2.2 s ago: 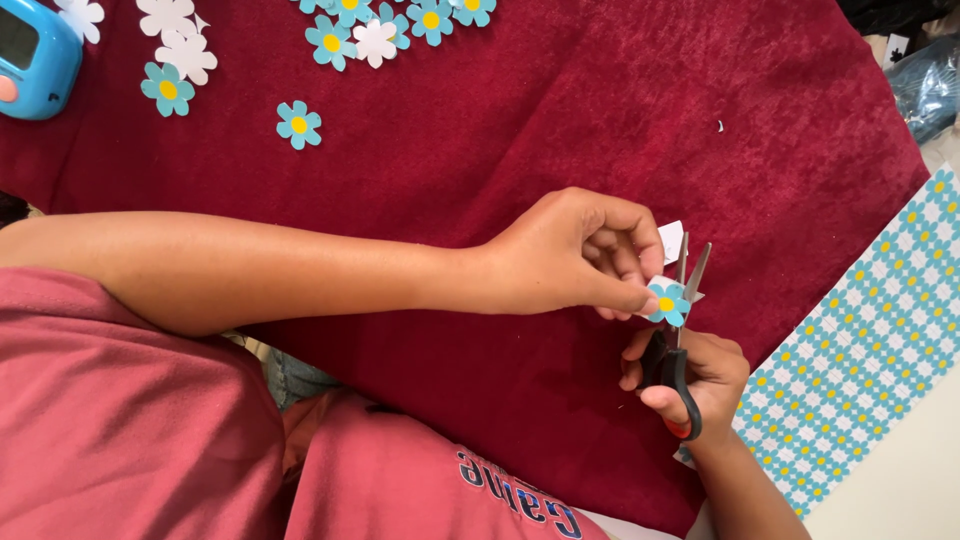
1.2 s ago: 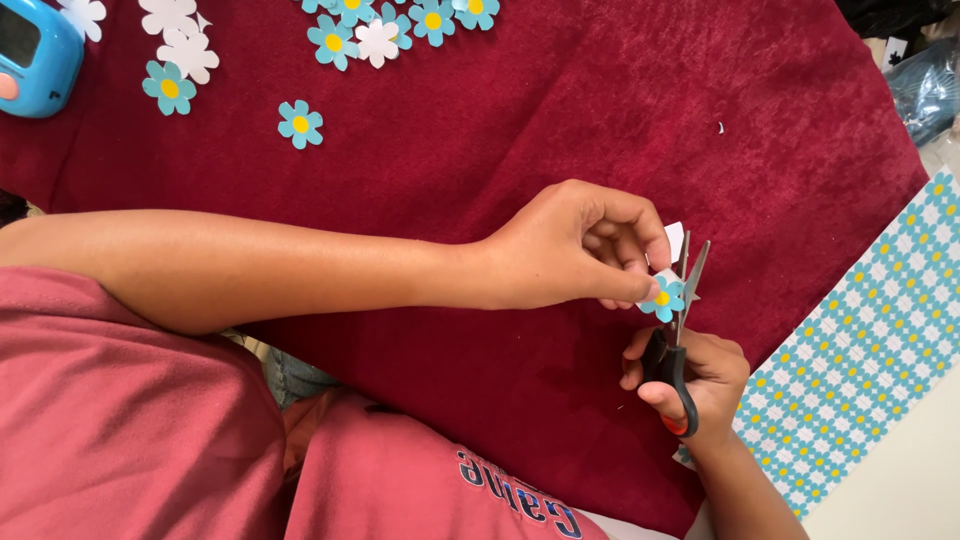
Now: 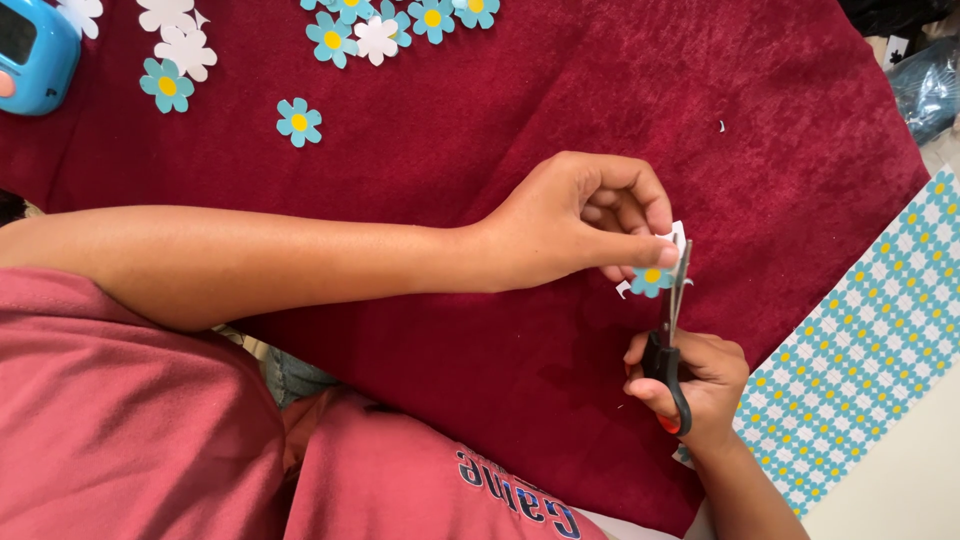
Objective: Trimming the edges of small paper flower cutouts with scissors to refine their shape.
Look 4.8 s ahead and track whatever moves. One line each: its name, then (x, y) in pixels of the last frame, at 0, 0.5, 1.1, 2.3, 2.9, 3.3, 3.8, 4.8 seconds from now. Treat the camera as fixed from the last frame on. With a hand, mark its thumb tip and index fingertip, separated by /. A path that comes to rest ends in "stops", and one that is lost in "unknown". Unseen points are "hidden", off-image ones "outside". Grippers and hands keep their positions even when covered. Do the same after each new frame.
blue paper flower with yellow center and white back: (653, 276) (656, 290) (661, 279) (668, 282) (666, 280) (669, 288) (661, 308) (665, 309)
left hand: (676, 261)/(658, 239) (663, 289)/(657, 263) (650, 298)/(651, 252) (668, 278)/(635, 231) (662, 268)/(639, 222) (663, 291)/(660, 266) (669, 299)/(651, 290) (662, 308)/(643, 302)
right hand: (629, 383)/(633, 363) (642, 402)/(630, 360) (638, 388)/(633, 359) (636, 395)/(635, 367) (631, 394)/(632, 367) (642, 395)/(633, 356) (647, 413)/(624, 361) (646, 403)/(622, 360)

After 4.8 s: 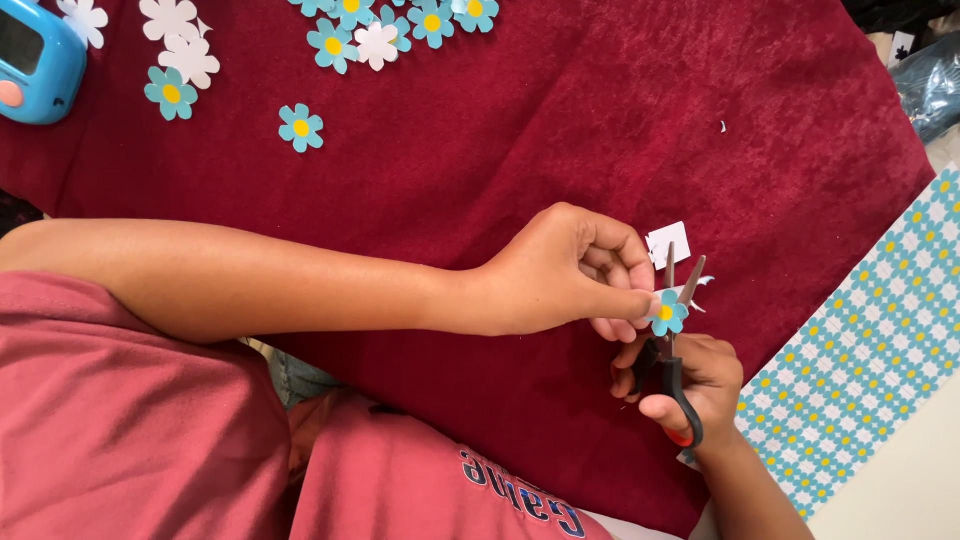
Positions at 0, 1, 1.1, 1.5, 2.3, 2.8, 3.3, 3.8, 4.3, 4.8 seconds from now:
blue paper flower with yellow center and white back: (666, 312) (666, 318) (666, 317) (660, 310) (670, 286) (665, 292) (663, 282) (670, 277) (684, 235) (673, 255)
left hand: (663, 310)/(644, 305) (661, 314)/(652, 302) (661, 311)/(654, 299) (660, 298)/(660, 294) (658, 291)/(655, 259) (649, 292)/(647, 259) (660, 273)/(642, 238) (680, 270)/(636, 221) (673, 241)/(648, 212) (676, 251)/(662, 244)

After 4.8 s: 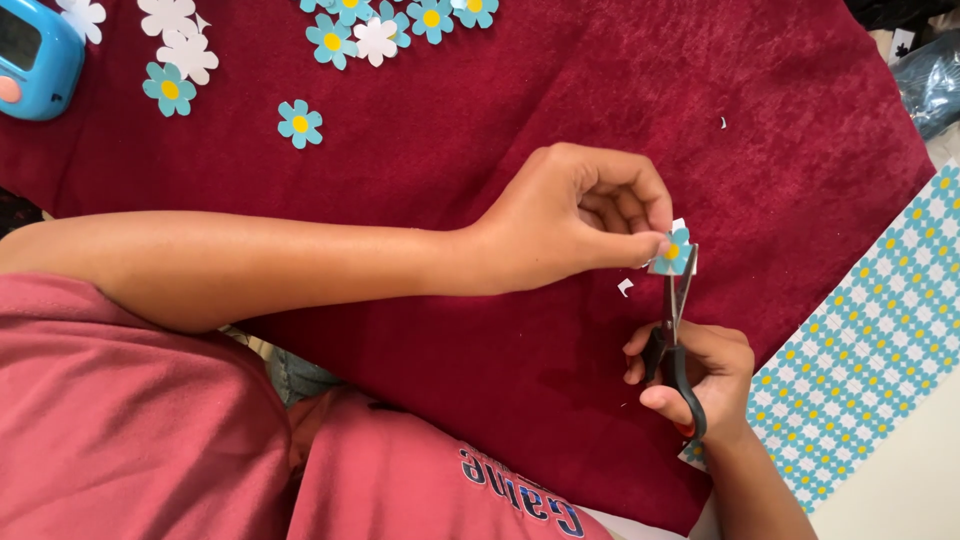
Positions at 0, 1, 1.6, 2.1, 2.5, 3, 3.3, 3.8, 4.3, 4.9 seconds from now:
blue paper flower with yellow center and white back: (670, 252) (669, 266) (668, 265) (670, 260) (663, 271) (661, 286) (662, 281) (660, 287) (661, 287) (663, 278)
left hand: (674, 248)/(660, 241) (669, 255)/(620, 221) (669, 253)/(616, 217) (655, 260)/(646, 225) (643, 277)/(652, 257) (642, 295)/(643, 283) (642, 289)/(646, 275) (642, 295)/(647, 285) (641, 297)/(648, 287) (644, 281)/(652, 266)
right hand: (641, 393)/(633, 353) (635, 390)/(637, 363) (630, 386)/(637, 361) (653, 395)/(634, 347) (633, 390)/(628, 342) (626, 380)/(626, 342) (634, 385)/(632, 346) (631, 391)/(628, 344) (629, 381)/(629, 343) (632, 378)/(634, 349)

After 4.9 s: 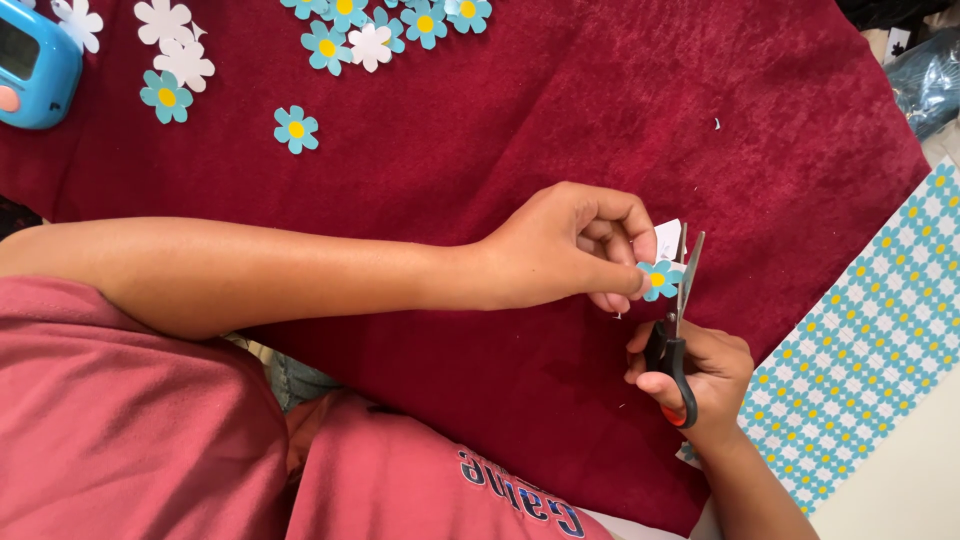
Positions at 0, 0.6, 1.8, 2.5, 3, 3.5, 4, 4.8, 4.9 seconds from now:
blue paper flower with yellow center and white back: (658, 279) (658, 262) (669, 255) (678, 213) (665, 270) stops
left hand: (640, 282)/(648, 267) (644, 250)/(662, 234) (650, 262)/(643, 221) (666, 204)/(610, 179) (661, 258)/(606, 226) (660, 268)/(623, 227) (646, 264)/(616, 221) (635, 270)/(640, 224) (635, 271)/(640, 227)
right hand: (630, 379)/(633, 350) (632, 378)/(636, 354) (626, 380)/(634, 359) (638, 398)/(632, 356) (630, 396)/(629, 354) (627, 393)/(630, 355) (626, 393)/(628, 359) (620, 400)/(625, 359) (622, 405)/(626, 359)

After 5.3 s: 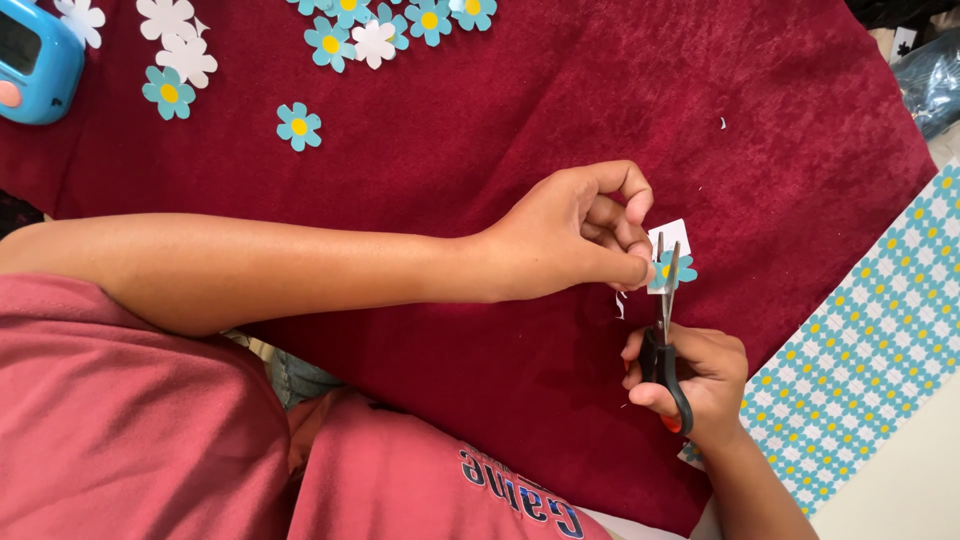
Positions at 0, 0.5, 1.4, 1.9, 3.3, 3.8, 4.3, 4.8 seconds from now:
blue paper flower with yellow center and white back: (670, 270) (671, 268) (669, 264) (647, 206) (647, 329) (652, 336) stops
scissors with black and red handles: (665, 337) (664, 334) (658, 331) (695, 320) (778, 237) stops
left hand: (639, 270)/(643, 227) (640, 269)/(642, 225) (656, 287)/(656, 235) (652, 236)/(656, 206) (628, 331)/(622, 332) (632, 332)/(628, 333) (634, 330)/(633, 330) (639, 329)/(633, 330)
right hand: (622, 396)/(627, 358) (622, 391)/(627, 359) (616, 376)/(627, 353) (640, 355)/(672, 320) (658, 335)/(650, 344) (644, 338)/(642, 346) (650, 336)/(650, 349) (652, 335)/(650, 346)

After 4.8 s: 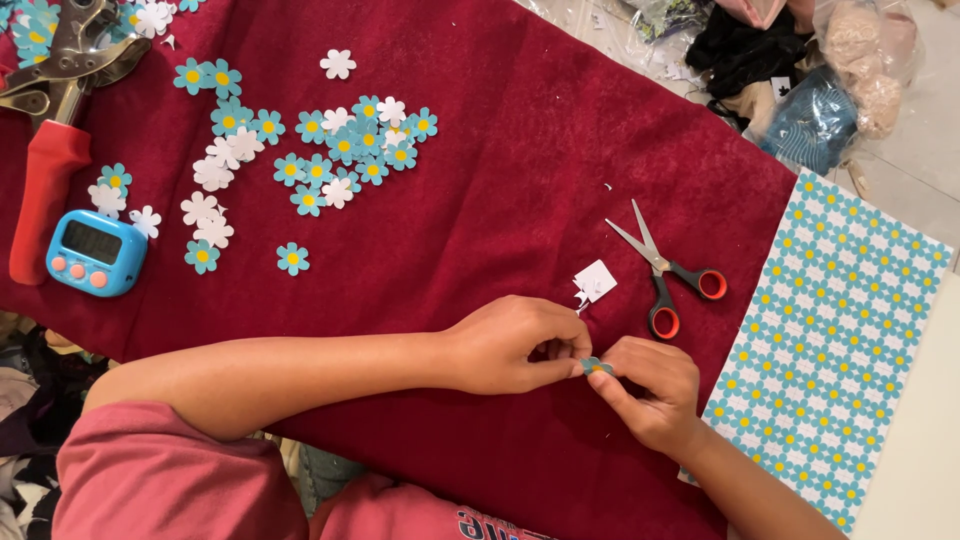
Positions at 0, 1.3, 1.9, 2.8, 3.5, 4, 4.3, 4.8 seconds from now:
blue paper flower with yellow center and white back: (595, 366) (640, 330) (593, 273) (599, 306) (612, 339) (640, 316) (640, 316) (617, 296)
small white paper square: (594, 280) (594, 280) (594, 280) (594, 280) (594, 280) (600, 292) (595, 308) (597, 306)
bunch of white paper trimmings: (581, 303) (581, 303) (579, 334) (565, 349) hidden hidden hidden hidden
left hand: (579, 366)/(575, 368) (583, 343)/(578, 342) (573, 349)/(584, 313) (576, 358)/(592, 324) (579, 369)/(581, 345) (581, 365)/(607, 323) (583, 349)/(608, 334) (587, 363)/(605, 346)
right hand: (591, 369)/(596, 380) (641, 328)/(628, 340) (606, 320)/(603, 280) (589, 339)/(597, 328) (604, 337)/(602, 327) (635, 311)/(619, 302) (631, 311)/(619, 306) (626, 310)/(616, 273)

